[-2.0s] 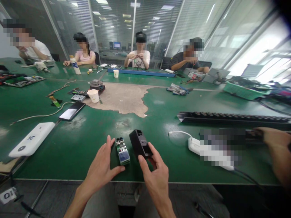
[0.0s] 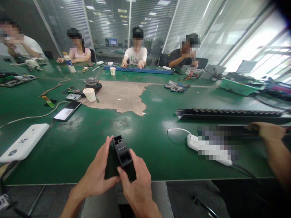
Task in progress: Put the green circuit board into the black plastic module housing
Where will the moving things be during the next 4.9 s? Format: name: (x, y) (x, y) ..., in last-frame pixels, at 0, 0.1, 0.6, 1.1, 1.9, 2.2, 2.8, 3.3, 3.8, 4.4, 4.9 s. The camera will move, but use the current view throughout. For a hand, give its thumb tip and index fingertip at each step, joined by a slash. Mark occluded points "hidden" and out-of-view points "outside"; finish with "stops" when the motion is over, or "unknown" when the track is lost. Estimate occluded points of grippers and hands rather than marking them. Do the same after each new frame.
black plastic module housing: (122, 152) (125, 149) (139, 149) (140, 149) (141, 140) (129, 140) (120, 141) (122, 145) (134, 136) (140, 142) (139, 138)
left hand: (119, 173)/(109, 140) (122, 176)/(109, 140) (124, 171)/(111, 138) (123, 164)/(111, 136) (124, 159)/(113, 133) (119, 157)/(106, 133) (120, 159)/(106, 134) (119, 158)/(109, 134) (124, 159)/(111, 133) (124, 157)/(112, 133) (125, 161)/(111, 133)
right hand: (125, 168)/(131, 150) (128, 166)/(136, 149) (141, 160)/(146, 147) (142, 159)/(147, 145) (143, 153)/(150, 139) (132, 152)/(139, 136) (120, 152)/(128, 137) (120, 158)/(128, 141) (134, 149)/(142, 135) (140, 153)/(149, 138) (138, 148)/(147, 136)

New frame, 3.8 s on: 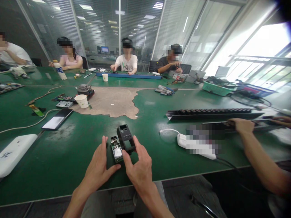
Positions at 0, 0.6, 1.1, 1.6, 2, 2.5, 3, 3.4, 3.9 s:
black plastic module housing: (126, 139) (133, 145) (131, 141) (116, 143) (115, 149) (115, 144) (132, 143) (131, 145) (118, 144)
left hand: (118, 163)/(104, 138) (117, 161)/(105, 138) (118, 165)/(104, 138) (118, 167)/(101, 138) (108, 162)/(100, 139) (108, 154)/(102, 138) (102, 151)/(109, 142) (105, 152)/(105, 139) (105, 152)/(100, 137)
right hand: (126, 152)/(134, 138) (133, 156)/(141, 140) (131, 151)/(139, 138) (115, 154)/(123, 138) (116, 162)/(120, 144) (117, 157)/(124, 141) (132, 152)/(139, 140) (133, 154)/(138, 141) (119, 154)/(126, 139)

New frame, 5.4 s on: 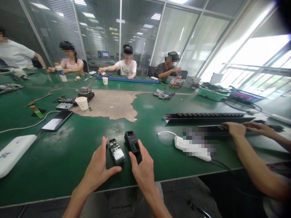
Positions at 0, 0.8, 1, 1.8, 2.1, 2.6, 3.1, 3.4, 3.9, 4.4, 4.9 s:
black plastic module housing: (132, 143) (132, 147) (133, 147) (117, 145) (115, 146) (116, 150) (134, 138) (138, 145) (138, 146) (118, 145) (116, 148)
left hand: (119, 167)/(104, 139) (118, 164)/(105, 139) (117, 164)/(106, 139) (113, 162)/(101, 140) (112, 161)/(100, 140) (106, 156)/(104, 140) (101, 153)/(107, 145) (113, 159)/(105, 140) (118, 165)/(106, 139) (117, 166)/(101, 139) (117, 166)/(103, 139)
right hand: (133, 153)/(138, 141) (134, 156)/(138, 143) (134, 155)/(138, 143) (120, 155)/(125, 141) (116, 158)/(120, 142) (116, 163)/(123, 145) (133, 148)/(140, 135) (138, 152)/(144, 141) (139, 153)/(144, 141) (118, 157)/(125, 141) (116, 162)/(123, 144)

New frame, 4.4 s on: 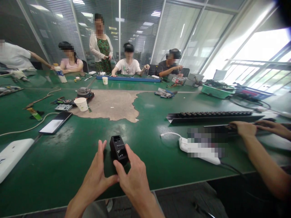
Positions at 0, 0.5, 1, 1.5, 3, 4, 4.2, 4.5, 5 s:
black plastic module housing: (119, 149) (116, 153) (120, 158) (122, 163) (145, 145) (120, 143) (120, 143) (120, 143) (131, 134)
green circuit board with small screen: (118, 156) (118, 156) (118, 156) (118, 156) (124, 147) (122, 147) (121, 146) stops
left hand: (118, 172)/(99, 143) (117, 172)/(102, 143) (120, 176)/(103, 143) (122, 183)/(108, 144) (126, 162)/(119, 129) (113, 137)/(115, 132) (114, 137)/(116, 130) (113, 139)/(117, 131) (115, 139)/(118, 133)
right hand: (119, 162)/(125, 145) (116, 168)/(123, 148) (121, 167)/(127, 149) (127, 178)/(130, 160) (145, 152)/(149, 140) (120, 153)/(127, 138) (120, 152)/(125, 138) (120, 152)/(125, 138) (131, 144)/(137, 131)

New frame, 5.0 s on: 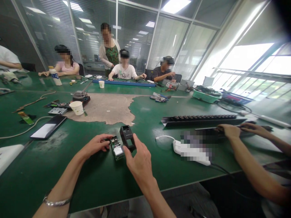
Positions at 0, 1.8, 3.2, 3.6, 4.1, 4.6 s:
black plastic module housing: (127, 137) (119, 143) (133, 141) (134, 143) (124, 141) (115, 145)
right hand: (127, 147)/(133, 135) (120, 151)/(125, 137) (134, 149)/(138, 137) (136, 150)/(139, 139) (127, 150)/(131, 136) (116, 155)/(120, 141)

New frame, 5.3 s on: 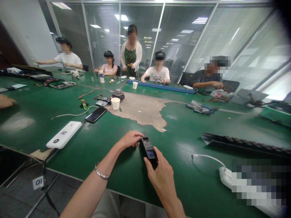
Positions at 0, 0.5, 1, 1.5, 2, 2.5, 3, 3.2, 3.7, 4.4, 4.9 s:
black plastic module housing: (149, 151) (172, 149) (179, 158) (163, 148) (152, 147) (151, 148) (151, 149) (150, 150) (149, 150) (172, 157) (173, 158)
left hand: (140, 138)/(145, 137) (141, 138)/(144, 136) (141, 138)/(144, 136) (141, 139)/(145, 136) (143, 138)/(145, 136) (143, 130)/(143, 133) (147, 136)/(147, 137) (146, 137)/(146, 139) (145, 132)/(145, 137) (145, 135)/(145, 137) (146, 136)/(145, 137)
right hand: (149, 158)/(154, 147) (171, 157)/(181, 148) (176, 163)/(187, 156) (166, 158)/(172, 148) (153, 157)/(159, 144) (153, 159)/(157, 146) (152, 157)/(153, 145) (151, 157)/(153, 145) (148, 159)/(153, 147) (170, 164)/(179, 153) (171, 165)/(177, 154)

